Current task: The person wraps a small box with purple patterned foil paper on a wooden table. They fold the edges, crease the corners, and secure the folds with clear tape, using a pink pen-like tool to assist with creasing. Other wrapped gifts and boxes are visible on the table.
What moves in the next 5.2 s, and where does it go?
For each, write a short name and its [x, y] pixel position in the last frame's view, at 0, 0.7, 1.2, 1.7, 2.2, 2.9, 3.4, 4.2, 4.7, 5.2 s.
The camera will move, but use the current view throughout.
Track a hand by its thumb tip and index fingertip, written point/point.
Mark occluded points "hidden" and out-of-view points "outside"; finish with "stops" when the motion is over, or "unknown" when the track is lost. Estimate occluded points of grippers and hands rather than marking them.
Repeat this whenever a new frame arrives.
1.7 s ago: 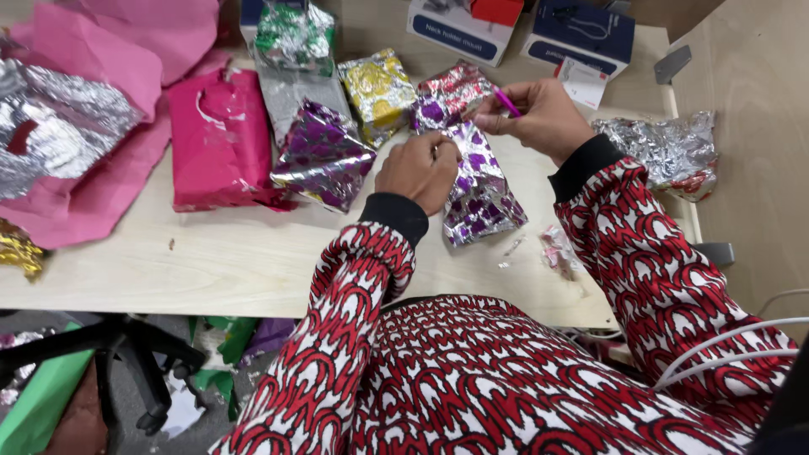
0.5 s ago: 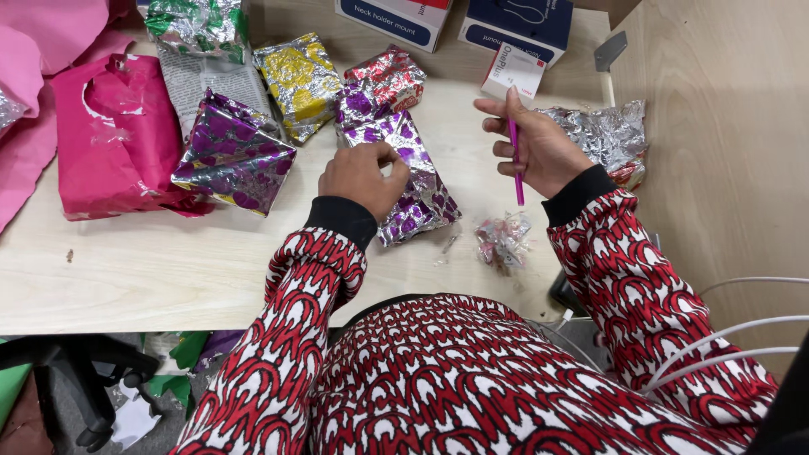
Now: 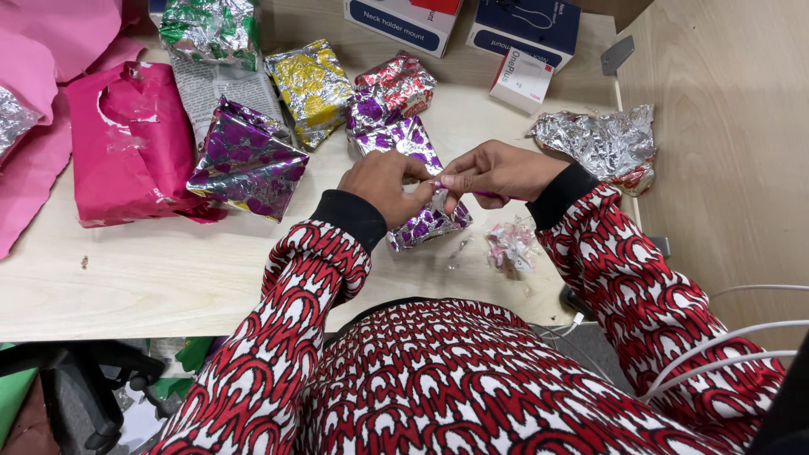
small box in purple patterned foil: [411, 177] [411, 177] [411, 177] [411, 177] [421, 170] [427, 188] [410, 173] [413, 180] [440, 176] [444, 160]
pink pen-like tool: [480, 193] [463, 181] [451, 172] [418, 131] [394, 156] [409, 127] [380, 151] [349, 149] [383, 154] [382, 152]
roll of clear tape: [411, 185] [457, 191] [422, 170] [392, 152] [388, 149] [381, 144] [366, 164] hidden hidden [374, 156]
left hand: [429, 185]/[420, 177] [469, 181]/[453, 186] [404, 129]/[414, 157] [425, 149]/[405, 153] [407, 123]/[399, 142] [418, 138]/[403, 150] [398, 158]/[379, 171] [382, 156]/[362, 161] [422, 172]/[402, 150] [427, 164]/[400, 142]
right hand: [448, 181]/[437, 190] [485, 131]/[490, 129] [446, 120]/[420, 137] [468, 106]/[425, 122] [431, 134]/[420, 142] [440, 122]/[449, 110] [436, 169]/[429, 165] [421, 170]/[444, 135] [449, 147]/[489, 61] [435, 162]/[466, 52]

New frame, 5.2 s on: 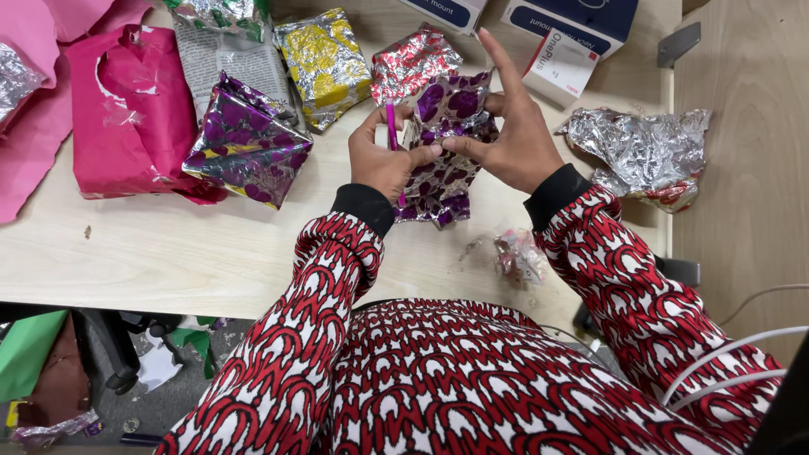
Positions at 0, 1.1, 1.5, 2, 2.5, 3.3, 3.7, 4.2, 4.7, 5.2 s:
small box in purple patterned foil: [445, 145] [437, 123] [438, 117] [436, 155] [437, 161] [442, 125] [444, 124] [461, 86] [484, 63] [480, 60]
pink pen-like tool: [392, 133] [388, 107] [388, 100] [386, 138] [372, 128] [399, 99] [420, 92] [433, 80] [446, 70] [436, 64]
roll of clear tape: [383, 135] [375, 115] [375, 108] [375, 147] [384, 136] [398, 118] [411, 111] [421, 98] [432, 83] [419, 79]
left hand: [437, 150]/[412, 124] [429, 103]/[400, 112] [425, 95]/[403, 105] [412, 140]/[400, 148] [404, 125]/[389, 132] [446, 110]/[393, 104] [455, 112]/[413, 98] [462, 99]/[427, 84] [468, 89]/[436, 74] [457, 82]/[427, 68]
right hand: [445, 148]/[489, 32] [463, 120]/[521, 16] [454, 129]/[510, 40] [440, 156]/[469, 102] [442, 141]/[468, 102] [455, 135]/[472, 135] [496, 110]/[482, 114] [481, 103]/[477, 92] [495, 88]/[493, 84] [522, 94]/[518, 95]

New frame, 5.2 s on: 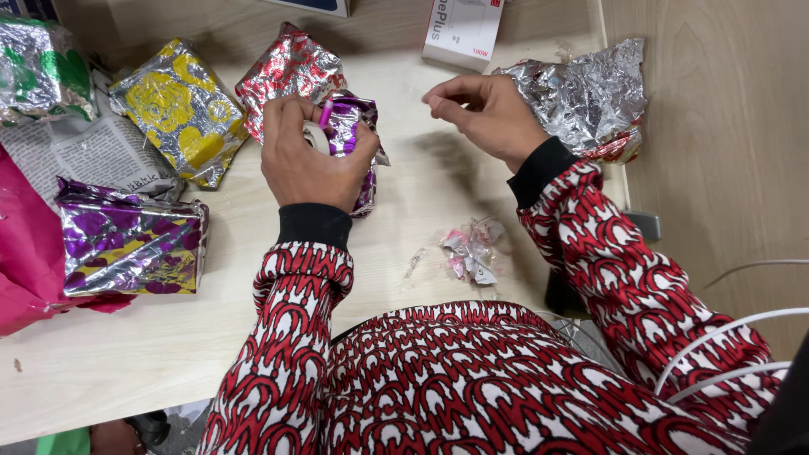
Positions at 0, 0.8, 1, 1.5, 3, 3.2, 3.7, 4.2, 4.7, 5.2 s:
small box in purple patterned foil: [353, 139] [349, 176] [348, 207] [258, 324] stops
pink pen-like tool: [326, 114] [329, 128] [320, 136] [318, 164] [381, 173] [395, 158] [541, 21] [375, 204] [388, 193] [448, 207]
roll of clear tape: [315, 136] [317, 149] [308, 156] [304, 183] [343, 212] [339, 215] [301, 259] [330, 245] [342, 225] [337, 229]
left hand: [357, 124]/[319, 122] [370, 133]/[325, 136] [358, 140]/[316, 147] [339, 164]/[309, 173] [371, 195]/[353, 215] [360, 208]/[354, 196] [319, 233]/[328, 253] [352, 228]/[356, 228] [372, 212]/[374, 225] [357, 223]/[369, 231]
right hand: [434, 104]/[431, 103] [375, 136]/[382, 141] [380, 157]/[393, 143] [336, 156]/[321, 135] [360, 184]/[365, 182] [369, 165]/[373, 163] outside/[488, 14] [335, 224]/[336, 219] [365, 201]/[376, 205] [384, 185]/[400, 191]

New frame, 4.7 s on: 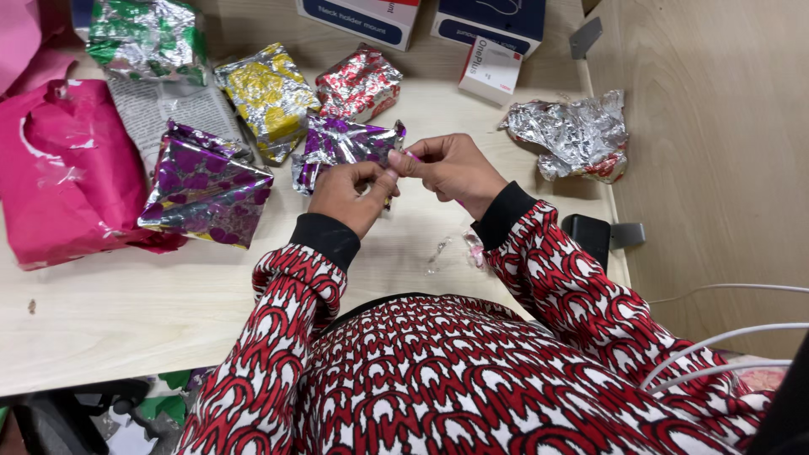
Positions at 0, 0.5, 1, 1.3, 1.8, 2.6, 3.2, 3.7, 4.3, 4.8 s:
small box in purple patterned foil: [346, 148] [346, 148] [354, 150] [395, 158] [370, 174] stops
purple and yellow foil gift: [206, 186] [206, 186] [206, 186] [206, 186] [206, 186] [251, 169] [225, 158] stops
pink pen-like tool: [412, 157] [461, 180] [474, 188] [482, 170] [497, 138] [429, 93] [460, 84] [381, 110] [393, 128] [409, 167]
roll of clear tape: [364, 187] [358, 192] [303, 163] [274, 165] [214, 167] [158, 207] [114, 238] [250, 167] [333, 184] [359, 216]
crumpled silver and red foil: [569, 135] [569, 135] [569, 135] [540, 111] [463, 109] [447, 146] stops
small white OnePlus box: [490, 70] [490, 70] [490, 70] [490, 70] [490, 70] [490, 70] [466, 60] [396, 96] stops
newspaper-wrapped package: [171, 109] [171, 109] [171, 109] [171, 109] [171, 109] [155, 125] [154, 139] stops
green foil gift: [147, 38] [147, 38] [147, 38] [147, 38] [147, 38] [119, 84] [129, 99] stops
left hand: [393, 176]/[392, 192] [378, 187]/[386, 200] [306, 138]/[304, 146] [331, 150]/[339, 167] [211, 146]/[216, 161] [195, 149]/[189, 151] [108, 218]/[113, 217] [266, 139]/[269, 147] [351, 171]/[348, 173] [383, 198]/[375, 217]
right hand: [392, 159]/[398, 170] [408, 152]/[419, 163] [441, 162]/[452, 143] [524, 150]/[558, 124] [466, 136]/[470, 124] [398, 105]/[411, 68] [439, 82]/[463, 40] [358, 121]/[351, 102] [369, 157]/[376, 133] [389, 197]/[390, 177]

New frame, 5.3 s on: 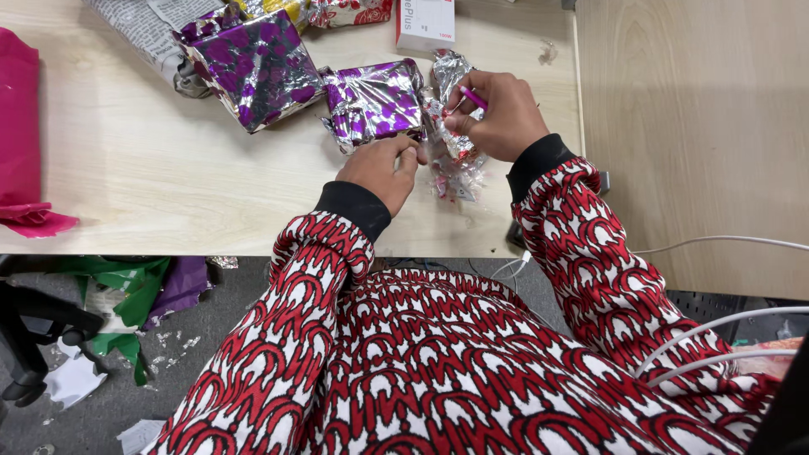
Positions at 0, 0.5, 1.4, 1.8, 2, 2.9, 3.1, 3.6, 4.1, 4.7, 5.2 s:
pink pen-like tool: [474, 97] [469, 120] [514, 158] [489, 165] [448, 154] hidden hidden hidden hidden [471, 155] [483, 133]
roll of clear tape: [399, 161] [383, 147] [381, 138] [393, 141] [387, 140] [381, 136] [390, 134] [400, 129] [408, 140] [383, 132] [393, 116]
left hand: [413, 147]/[418, 154] [409, 134]/[398, 142] [413, 131]/[397, 133] [413, 140]/[404, 136] [409, 142]/[397, 140] [412, 140]/[401, 134] [415, 137]/[402, 135] [422, 122]/[409, 120] [419, 131]/[413, 137] [376, 77]/[393, 112] [423, 59]/[423, 78]
right hand: [448, 124]/[456, 110] [444, 125]/[446, 132] [489, 84]/[466, 103] [441, 137]/[420, 125] [432, 142]/[421, 152] [430, 136]/[422, 143] [437, 131]/[434, 134] [441, 120]/[441, 119] [483, 67]/[488, 66] [437, 88]/[422, 92] [473, 92]/[443, 47]

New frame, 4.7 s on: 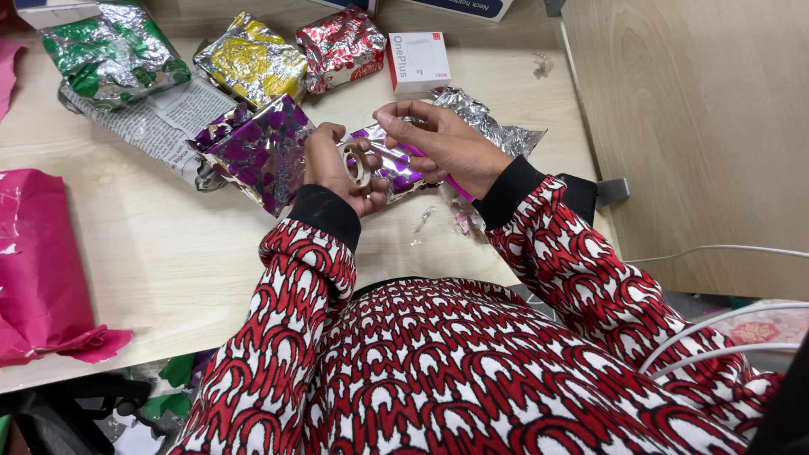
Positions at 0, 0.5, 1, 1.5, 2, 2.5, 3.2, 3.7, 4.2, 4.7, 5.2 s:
small box in purple patterned foil: [392, 162] [392, 162] [392, 162] [392, 162] [391, 149] [377, 152] [360, 138] [388, 127] [388, 119] [385, 120] [375, 122]
pink pen-like tool: [436, 172] [436, 151] [439, 109] [445, 141] [427, 121] [432, 149] [419, 139] [407, 171] [395, 171] [393, 139] [405, 120]
roll of clear tape: [355, 166] [359, 150] [307, 119] [324, 130] [323, 157] [333, 185] [338, 172] [308, 177] [312, 184] [316, 180] [298, 177]
left hand: [339, 117]/[361, 146] [372, 94]/[381, 110] [351, 107]/[327, 112] [367, 115]/[347, 124] [361, 152]/[338, 162] [377, 190]/[343, 187] [352, 167]/[337, 166] [343, 156]/[325, 165] [338, 156]/[332, 168] [350, 169]/[336, 173] [331, 159]/[314, 160]
right hand: [388, 118]/[380, 123] [414, 117]/[384, 81] [405, 109]/[405, 97] [398, 121]/[399, 101] [402, 127]/[401, 126] [394, 131]/[392, 124] [380, 113]/[378, 106] [364, 157]/[361, 149] [360, 152]/[349, 146] [372, 154]/[372, 146] [388, 138]/[394, 128]

